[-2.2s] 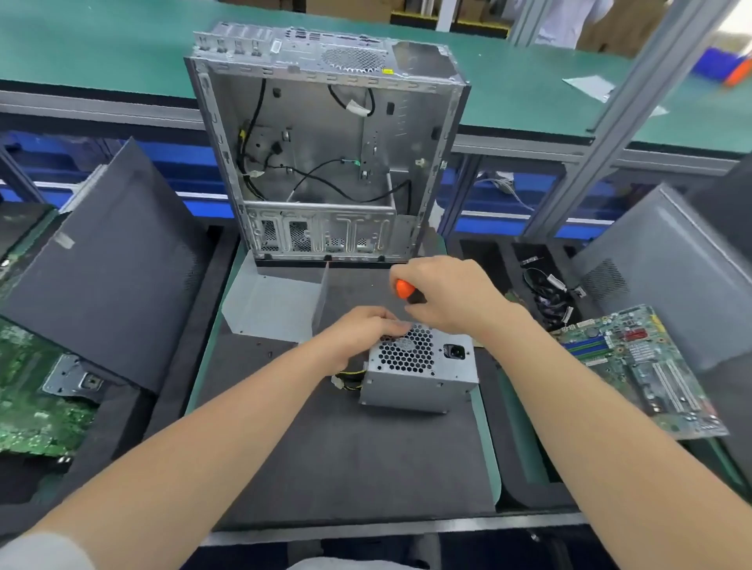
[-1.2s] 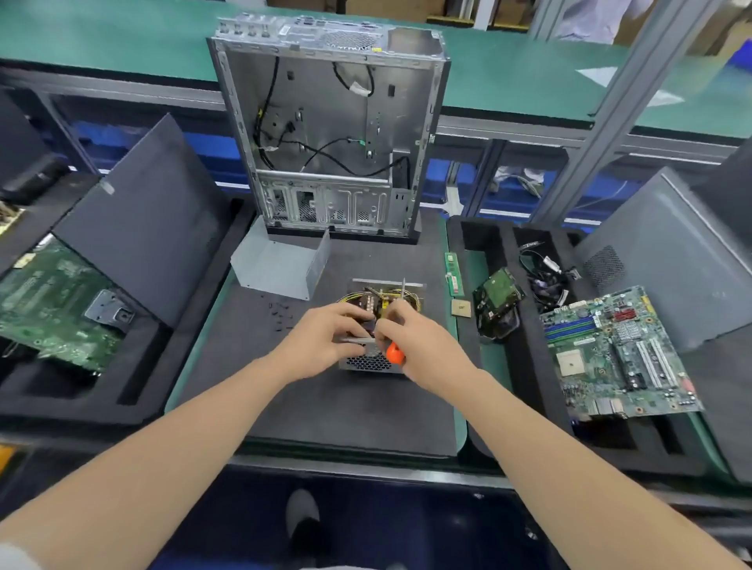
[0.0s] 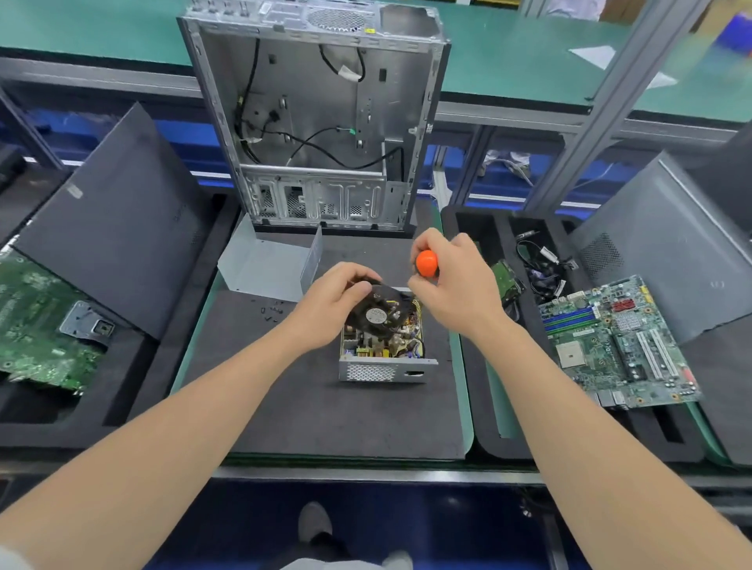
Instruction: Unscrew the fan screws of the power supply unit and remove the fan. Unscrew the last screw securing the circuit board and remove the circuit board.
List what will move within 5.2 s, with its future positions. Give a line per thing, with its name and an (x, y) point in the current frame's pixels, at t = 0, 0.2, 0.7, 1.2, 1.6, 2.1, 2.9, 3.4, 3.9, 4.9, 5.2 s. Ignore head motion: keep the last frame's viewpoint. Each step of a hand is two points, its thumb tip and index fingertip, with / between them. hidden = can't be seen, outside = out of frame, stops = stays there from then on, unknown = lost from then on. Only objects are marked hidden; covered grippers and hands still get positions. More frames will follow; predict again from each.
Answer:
orange-handled screwdriver: (428, 266) (425, 278) (439, 333) (429, 338) (427, 337) (427, 337) (428, 336) (430, 333) (436, 302) (285, 216) (285, 229)
black cooling fan: (378, 314) (386, 302) (389, 303) (387, 301) (378, 302) (375, 301) (374, 300) (375, 299) (382, 309) (277, 253) (279, 264)
left hand: (363, 282)/(379, 279) (370, 269)/(384, 267) (375, 261)/(381, 271) (408, 345)/(413, 306) (418, 353)/(411, 343) (418, 353)/(404, 348) (419, 352)/(406, 346) (418, 353)/(407, 346) (386, 338)/(403, 286) (265, 273)/(278, 232) (263, 279)/(271, 249)
right hand: (419, 279)/(421, 263) (424, 293)/(428, 282) (430, 355)/(456, 343) (422, 354)/(435, 356) (424, 354)/(434, 358) (419, 355)/(432, 358) (418, 353)/(430, 354) (421, 356)/(432, 353) (426, 323)/(434, 324) (301, 224)/(294, 219) (305, 238)/(294, 233)

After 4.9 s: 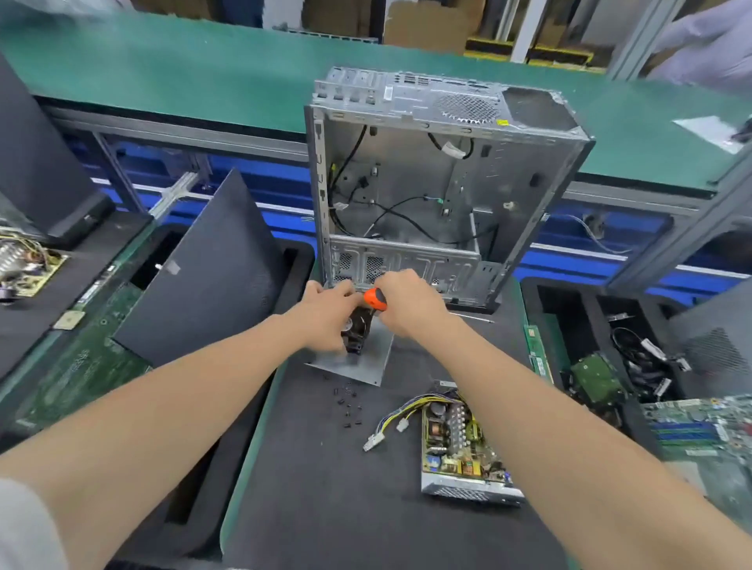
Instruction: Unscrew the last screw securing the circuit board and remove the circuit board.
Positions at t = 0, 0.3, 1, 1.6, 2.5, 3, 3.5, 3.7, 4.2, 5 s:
orange-handled screwdriver: (376, 300) (371, 309) (398, 307) (401, 323) (566, 398) (501, 402) (505, 409) (510, 412) (516, 416) (519, 425)
bent gray metal cover: (355, 354) (355, 354) (355, 354) (357, 344) (352, 337) stops
left hand: (344, 354)/(360, 307) (339, 356)/(349, 324) (347, 302)/(355, 289) (307, 333)/(312, 312) (492, 451)/(514, 462) (485, 449)/(500, 454) (500, 464)/(504, 436) (492, 460)/(501, 450) (513, 451)/(543, 448) (493, 450)/(522, 436)
right hand: (392, 308)/(386, 305) (390, 319)/(383, 317) (404, 315)/(410, 317) (404, 341)/(412, 332) (540, 389)/(589, 410) (483, 412)/(507, 411) (484, 421)/(499, 418) (488, 428)/(504, 424) (491, 425)/(508, 423) (497, 438)/(511, 433)

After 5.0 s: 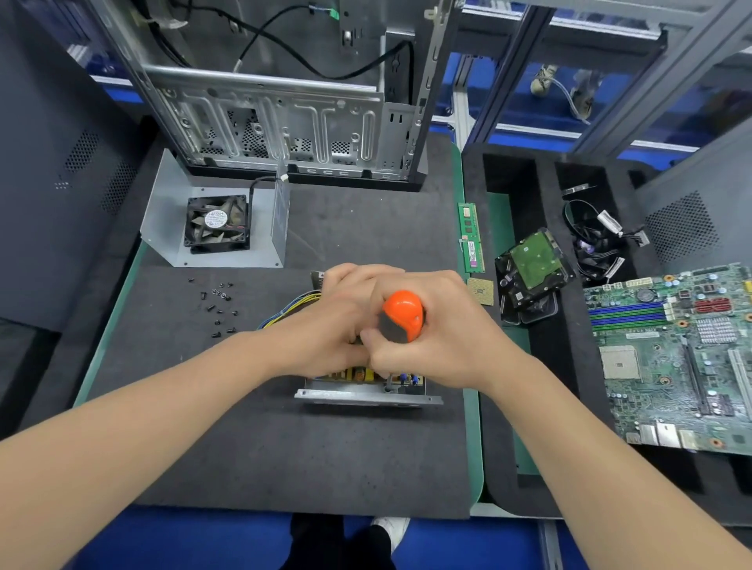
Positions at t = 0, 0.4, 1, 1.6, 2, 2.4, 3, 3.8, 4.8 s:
orange-handled screwdriver: (402, 319) (404, 340) (399, 342) (396, 363) (393, 377) (397, 385) (396, 378) (391, 357) (396, 374)
left hand: (386, 350)/(416, 331) (408, 380)/(395, 374) (402, 373)/(401, 374) (395, 368)/(369, 388) (402, 374)/(400, 385) (404, 371)/(395, 390) (410, 382)/(396, 394) (408, 374)/(398, 383) (411, 379)/(413, 380)
right hand: (372, 337)/(388, 329) (404, 368)/(384, 341) (387, 338)/(426, 338) (355, 322)/(393, 326) (436, 360)/(404, 388) (354, 315)/(420, 323) (411, 382)/(382, 374) (376, 375)/(384, 337) (351, 328)/(403, 319)

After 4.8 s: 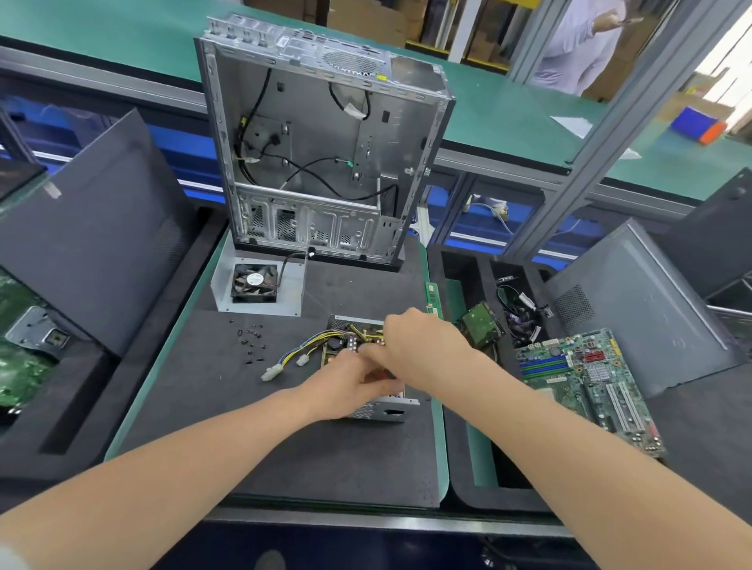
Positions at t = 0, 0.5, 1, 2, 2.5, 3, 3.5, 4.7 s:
orange-handled screwdriver: (393, 366) (395, 372) (398, 362) (392, 351) (381, 336) (380, 319) stops
left hand: (399, 382)/(400, 385) (394, 383)/(393, 388) (392, 374)/(393, 375) (384, 371)/(383, 366) (369, 376)/(380, 365) (376, 368)/(394, 351) (380, 365)/(394, 348) (381, 369)/(379, 349)
right hand: (366, 340)/(396, 338) (397, 369)/(383, 370) (413, 360)/(399, 366) (392, 357)/(376, 352) (378, 351)/(369, 329) (378, 341)/(370, 311) (380, 337)/(373, 308) (383, 341)/(377, 313)

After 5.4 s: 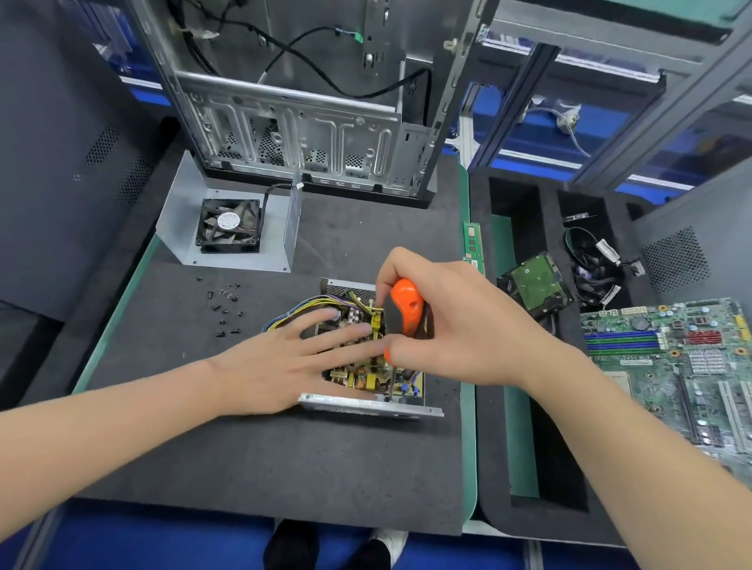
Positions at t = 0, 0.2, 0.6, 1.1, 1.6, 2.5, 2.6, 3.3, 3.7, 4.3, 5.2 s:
orange-handled screwdriver: (403, 313) (409, 316) (421, 318) (422, 318) (427, 317) (414, 339) (414, 343) (428, 349) (407, 361) (407, 356) (398, 355)
left hand: (296, 362)/(376, 376) (307, 364)/(380, 378) (311, 368)/(380, 380) (319, 367)/(382, 384) (304, 363)/(383, 379) (311, 363)/(379, 378) (307, 362)/(383, 379) (310, 367)/(385, 383) (308, 367)/(381, 382) stops
right hand: (388, 341)/(385, 299) (396, 345)/(394, 304) (403, 346)/(406, 304) (404, 347)/(407, 305) (407, 349)/(411, 307) (376, 352)/(404, 324) (404, 364)/(399, 337) (435, 362)/(414, 370) (376, 334)/(412, 324) (356, 338)/(421, 321) (379, 346)/(375, 328)

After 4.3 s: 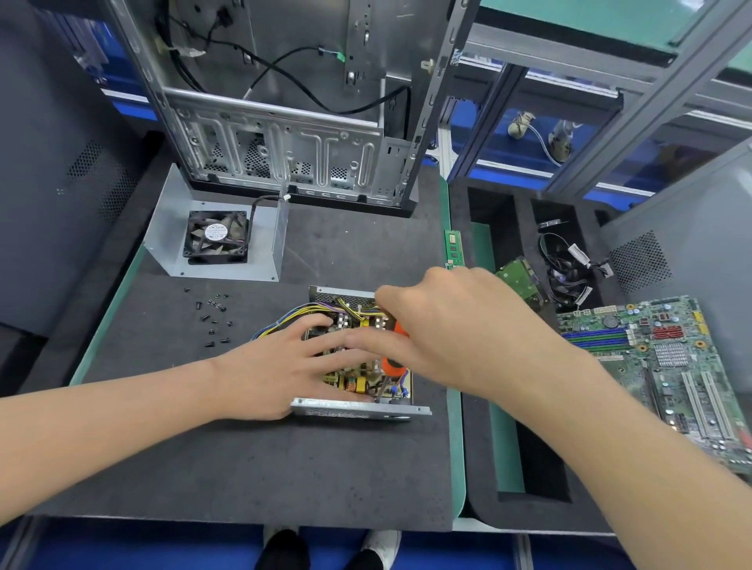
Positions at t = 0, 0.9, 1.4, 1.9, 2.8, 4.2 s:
orange-handled screwdriver: (396, 356) (387, 355) (377, 343) (378, 311) (390, 315) (402, 341)
right hand: (348, 340)/(408, 323) (369, 347)/(365, 331) (344, 335)/(360, 321) (371, 333)/(363, 295) (378, 337)/(375, 301) (404, 359)/(385, 345)

